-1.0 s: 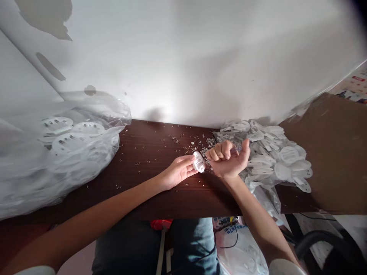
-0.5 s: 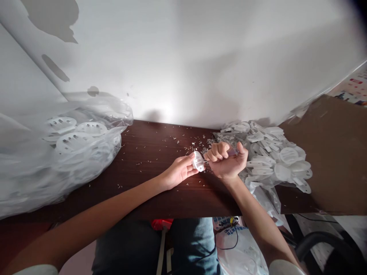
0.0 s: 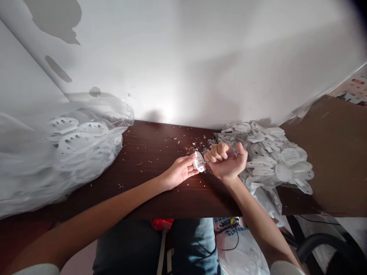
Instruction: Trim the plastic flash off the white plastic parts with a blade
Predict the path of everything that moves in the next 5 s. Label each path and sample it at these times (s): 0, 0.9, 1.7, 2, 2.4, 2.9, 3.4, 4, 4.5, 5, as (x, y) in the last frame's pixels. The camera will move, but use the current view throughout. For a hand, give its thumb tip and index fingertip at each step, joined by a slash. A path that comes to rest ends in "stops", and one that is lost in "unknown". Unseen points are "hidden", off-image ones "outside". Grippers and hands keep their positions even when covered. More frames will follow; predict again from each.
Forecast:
white oval plastic part: (199, 161) (199, 161) (190, 148) (182, 143) (181, 146) (180, 147) (180, 152) (175, 144) (179, 143) (183, 148)
purple-handled trimming blade: (216, 158) (217, 158) (206, 147) (199, 148) (192, 148) (192, 151) (188, 152) (215, 138) (203, 140) (192, 148)
left hand: (195, 154)/(201, 158) (194, 154)/(200, 157) (196, 159)/(190, 141) (188, 147)/(189, 141) (188, 150)/(186, 148) (184, 150)/(182, 152) (183, 152)/(183, 153) (182, 144)/(179, 143) (186, 145)/(183, 141) (185, 152)/(189, 145)
right hand: (242, 142)/(228, 159) (245, 142)/(228, 158) (197, 146)/(197, 149) (190, 148)/(188, 150) (192, 150)/(192, 149) (192, 153)/(190, 151) (190, 154)/(188, 155) (212, 136)/(210, 137) (202, 141)/(197, 143) (191, 152)/(187, 153)

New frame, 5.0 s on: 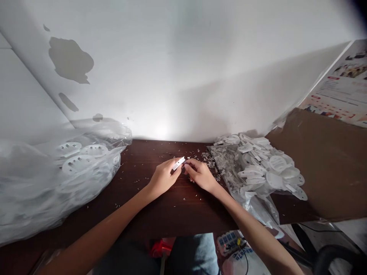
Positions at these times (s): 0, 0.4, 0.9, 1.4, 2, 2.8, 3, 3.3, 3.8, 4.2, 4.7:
white oval plastic part: (179, 163) (178, 165) (179, 165) (174, 159) (144, 146) (188, 167) (187, 167) (187, 166) (186, 166) (186, 159) (178, 163)
purple-handled trimming blade: (187, 163) (188, 164) (186, 165) (185, 163) (199, 151) (205, 154) (210, 156) (204, 156) (200, 158) (200, 158) (195, 163)
left hand: (181, 167)/(184, 160) (180, 169)/(184, 160) (181, 170)/(184, 161) (180, 160)/(180, 157) (148, 146)/(149, 143) (186, 175)/(186, 154) (184, 175)/(186, 154) (184, 174)/(184, 155) (184, 173)/(183, 156) (183, 164)/(179, 155) (176, 157)/(177, 155)
right hand: (186, 166)/(183, 167) (185, 166)/(183, 168) (186, 167)/(183, 168) (187, 165)/(184, 163) (201, 152)/(198, 151) (205, 156)/(203, 155) (208, 157)/(207, 159) (199, 157)/(200, 161) (192, 165)/(193, 163) (190, 163)/(193, 162) (186, 168)/(186, 166)

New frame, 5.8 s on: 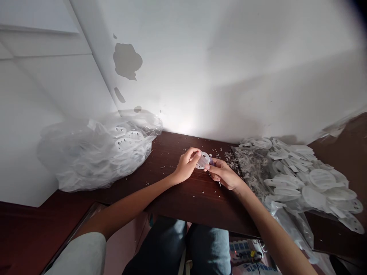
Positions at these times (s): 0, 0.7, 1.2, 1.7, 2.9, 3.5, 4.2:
white oval plastic part: (202, 160) (204, 156) (204, 155) (206, 152) (199, 149) stops
purple-handled trimming blade: (214, 167) (216, 164) (216, 168) (216, 170) (210, 156) stops
left hand: (201, 154)/(202, 154) (204, 163)/(206, 147) (206, 166)/(202, 143) (205, 163)/(206, 155) (194, 147)/(195, 145) stops
right hand: (205, 167)/(205, 168) (207, 163)/(208, 165) (208, 161)/(210, 165) (209, 160)/(210, 164) (209, 157)/(215, 161) (211, 154)/(211, 159) (212, 154)/(211, 158)

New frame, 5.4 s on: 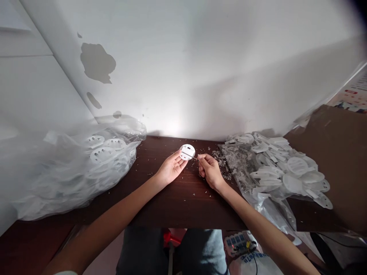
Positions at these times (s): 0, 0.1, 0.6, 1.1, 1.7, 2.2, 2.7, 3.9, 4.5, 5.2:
right hand: (199, 155)/(199, 160) (199, 155)/(199, 160) (198, 156)/(197, 160) (196, 159)/(192, 162) (196, 160)/(192, 164) (196, 163)/(194, 168) (195, 165)/(193, 169) (195, 166)/(193, 170) (195, 163)/(193, 166) (196, 162)/(193, 167)

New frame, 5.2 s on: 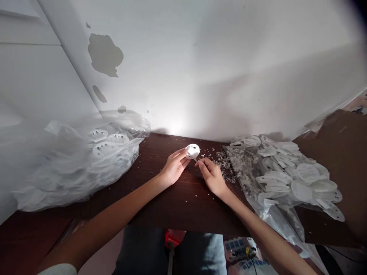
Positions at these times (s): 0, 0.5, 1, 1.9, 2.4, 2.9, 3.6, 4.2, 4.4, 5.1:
white oval plastic part: (193, 150) (192, 148) (195, 151) (200, 154) (200, 154) (197, 155) (194, 159) stops
purple-handled trimming blade: (198, 161) (195, 158) (196, 160) (199, 162) (199, 162) (208, 157) (205, 157) stops
left hand: (188, 150)/(190, 147) (189, 151)/(190, 147) (193, 154)/(195, 150) (197, 159)/(197, 154) (197, 158)/(197, 154) (191, 152)/(193, 150) (192, 153)/(193, 155) (194, 155)/(195, 155) (196, 157)/(196, 155) (192, 152)/(197, 155)
right hand: (200, 162)/(197, 167) (199, 162)/(192, 160) (197, 164)/(193, 161) (198, 164)/(197, 168) (197, 164)/(196, 167) (201, 159)/(203, 156) (205, 160)/(202, 158) (202, 162)/(203, 163) (201, 163)/(204, 165) (200, 160)/(204, 168)

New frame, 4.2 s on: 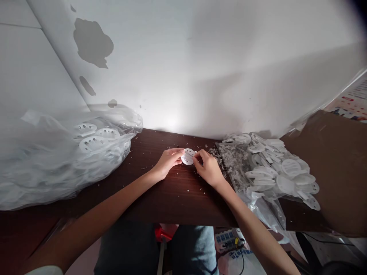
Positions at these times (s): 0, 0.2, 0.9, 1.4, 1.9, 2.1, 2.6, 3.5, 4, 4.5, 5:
purple-handled trimming blade: (197, 156) (197, 156) (197, 156) (195, 159) (195, 160) (195, 159) (197, 158) (193, 162) (192, 162) (192, 161) hidden
left hand: (186, 151)/(188, 151) (188, 153)/(189, 152) (184, 148)/(189, 152) (183, 148)/(183, 159) (183, 148)/(185, 157) (182, 148)/(186, 154) (181, 149)/(188, 150) (179, 147)/(182, 153) (178, 148)/(182, 154) (176, 146)/(182, 151) (179, 148)/(182, 154)
right hand: (195, 158)/(195, 160) (194, 159)/(196, 161) (192, 157)/(196, 164) (190, 159)/(194, 167) (189, 159)/(193, 167) (190, 159)/(193, 167) (190, 157)/(198, 166) (186, 160)/(193, 171) stops

